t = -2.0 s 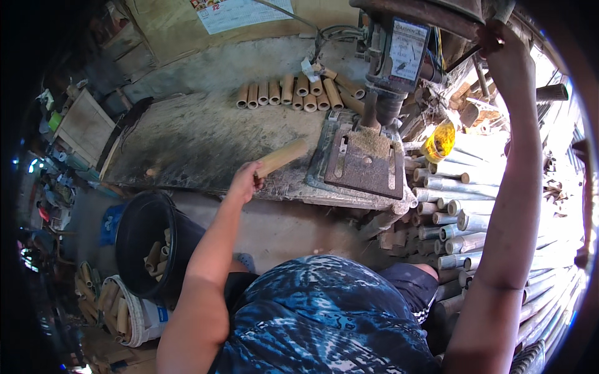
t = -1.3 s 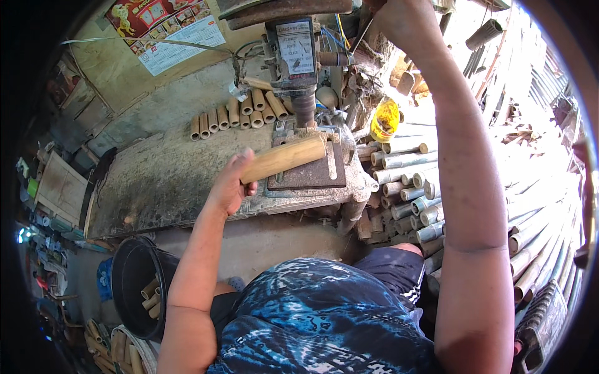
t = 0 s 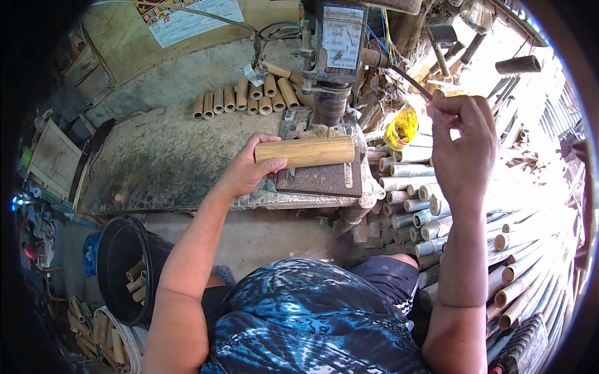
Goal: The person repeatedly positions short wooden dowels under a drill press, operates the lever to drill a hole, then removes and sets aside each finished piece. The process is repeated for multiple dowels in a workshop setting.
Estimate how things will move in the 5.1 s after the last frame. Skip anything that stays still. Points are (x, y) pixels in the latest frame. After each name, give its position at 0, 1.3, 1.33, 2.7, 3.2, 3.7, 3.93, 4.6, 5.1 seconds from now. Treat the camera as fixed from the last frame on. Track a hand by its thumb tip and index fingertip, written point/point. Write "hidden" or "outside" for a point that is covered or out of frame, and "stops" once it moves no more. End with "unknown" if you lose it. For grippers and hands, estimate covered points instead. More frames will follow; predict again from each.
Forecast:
short tan bamboo tube: (305, 151) (304, 152) (304, 152) (326, 151) (346, 150) stops
drill press lever with red grip: (415, 84) (403, 98) (402, 98) (420, 69) (422, 70) (413, 97) (409, 100) (389, 80) (392, 105)
left hand: (284, 159)/(279, 143) (284, 159)/(278, 144) (285, 159)/(278, 144) (308, 161)/(302, 142) (328, 161)/(318, 137) (332, 161)/(321, 137) (332, 160)/(322, 137) (333, 160)/(320, 137) (328, 161)/(319, 136)
right hand: (438, 113)/(439, 106) (412, 135)/(413, 126) (411, 135)/(413, 126) (453, 68)/(451, 72) (452, 70)/(451, 76) (425, 129)/(430, 119) (417, 138)/(422, 126) (377, 99)/(389, 102) (390, 127)/(400, 129)

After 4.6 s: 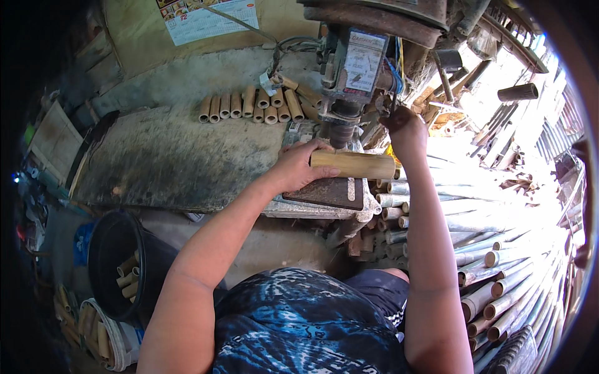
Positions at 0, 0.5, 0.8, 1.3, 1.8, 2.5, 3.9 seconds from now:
short tan bamboo tube: (352, 165) (352, 163) (338, 162) (178, 185) (116, 277) (130, 278) hidden
drill press lever with red grip: (394, 101) (396, 125) (416, 85) (416, 63) stops
left hand: (337, 173)/(326, 151) (331, 174)/(324, 149) (320, 168)/(312, 152) (150, 201)/(155, 193) (110, 282)/(113, 280) (126, 277)/(120, 284) (206, 266)/(207, 260)
right hand: (382, 118)/(393, 122) (392, 146)/(401, 149) (447, 90)/(448, 73) (442, 115)/(454, 91) (406, 235)/(406, 231) (364, 248)/(366, 242) (376, 262)/(385, 260)

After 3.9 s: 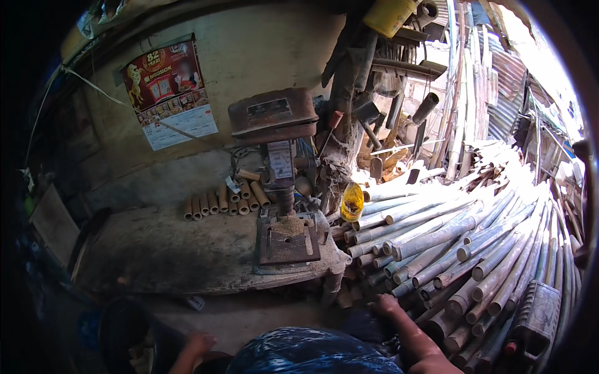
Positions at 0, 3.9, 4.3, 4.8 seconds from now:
left hand: (214, 343)/(214, 339) (240, 269)/(234, 256) (224, 268)/(220, 262) (192, 267)/(200, 261)

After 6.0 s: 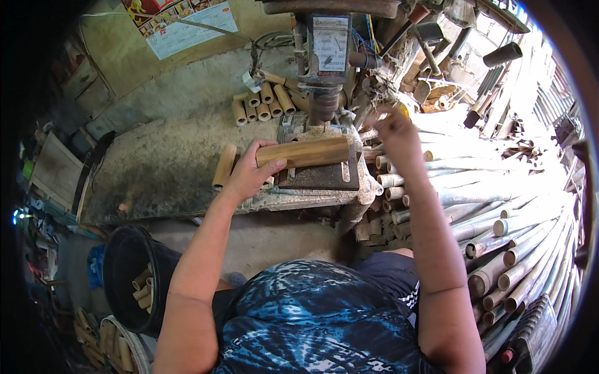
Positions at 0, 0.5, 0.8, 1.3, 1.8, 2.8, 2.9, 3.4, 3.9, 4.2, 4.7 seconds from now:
short brown-streaked bamboo tube: (303, 152) (303, 152) (304, 151) (304, 151) (305, 151) (344, 146) (344, 147) (343, 148) (344, 148) (346, 146) (341, 146)
drill press lever with red grip: (398, 36) (402, 38) (410, 59) (394, 86) (383, 92) (404, 58) (405, 68) (391, 94) (377, 85) (389, 69) (411, 42)
left hand: (284, 162)/(275, 146) (284, 160)/(275, 146) (285, 160)/(275, 145) (284, 158)/(276, 145) (285, 159)/(276, 146) (328, 157)/(314, 137) (328, 158)/(314, 137) (328, 157)/(314, 138) (328, 158)/(315, 139) (331, 157)/(319, 136) (310, 147)/(299, 124)
right hand: (366, 121)/(376, 116) (417, 5)/(418, 5) (445, 48)/(442, 53) (414, 114)/(406, 109) (379, 119)/(384, 115) (435, 42)/(436, 45) (435, 72)/(436, 74) (406, 127)/(414, 127) (373, 109)/(382, 107) (406, 127)/(407, 117) (435, 21)/(428, 18)

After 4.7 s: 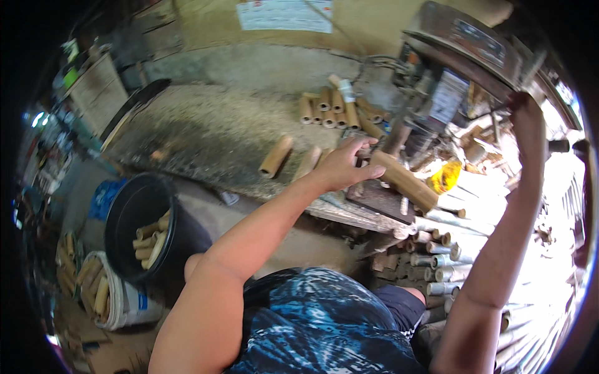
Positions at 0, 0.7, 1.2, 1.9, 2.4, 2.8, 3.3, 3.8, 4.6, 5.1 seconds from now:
short brown-streaked bamboo tube: (403, 180) (301, 179) (146, 211) hidden hidden hidden hidden hidden hidden hidden
short tan bamboo tube: (276, 156) (276, 156) (276, 156) (255, 150) (366, 176) (372, 172) (374, 175) (374, 174) (372, 177) (344, 179)
drill press lever with red grip: (490, 111) hidden hidden (483, 105) (477, 103) (480, 101) (485, 105) (489, 125) (490, 105) (486, 107)
left hand: (377, 172)/(372, 145) (263, 174)/(268, 162) (149, 200)/(141, 197) (229, 155)/(235, 159) (333, 155)/(329, 163) (352, 161)/(341, 154) (357, 171)/(352, 160) (357, 171)/(352, 161) (344, 190)/(353, 158) (319, 196)/(312, 163)
right hand: (516, 101)/(511, 95) (492, 84)/(494, 80) unknown

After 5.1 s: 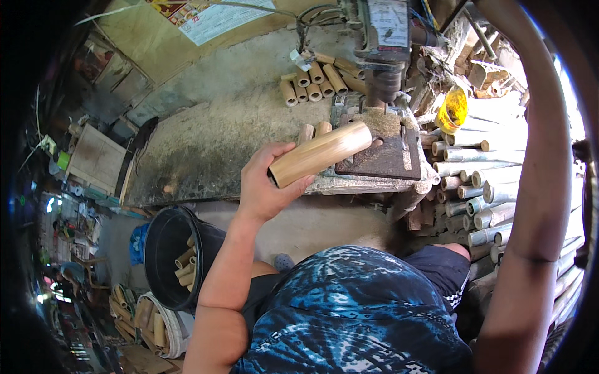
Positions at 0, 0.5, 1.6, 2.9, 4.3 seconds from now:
short tan bamboo tube: (320, 154) (335, 154) (359, 137) (360, 135) (402, 132)
drill press lever with red grip: (454, 16) hidden (467, 42) (436, 69) (465, 62)
left hand: (309, 178)/(290, 148) (318, 179)/(305, 146) (341, 152)/(332, 133) (341, 151)/(333, 134) (389, 147)/(373, 124)
right hand: outside outside (496, 27)/(490, 25) (435, 94)/(436, 89) (495, 85)/(489, 74)

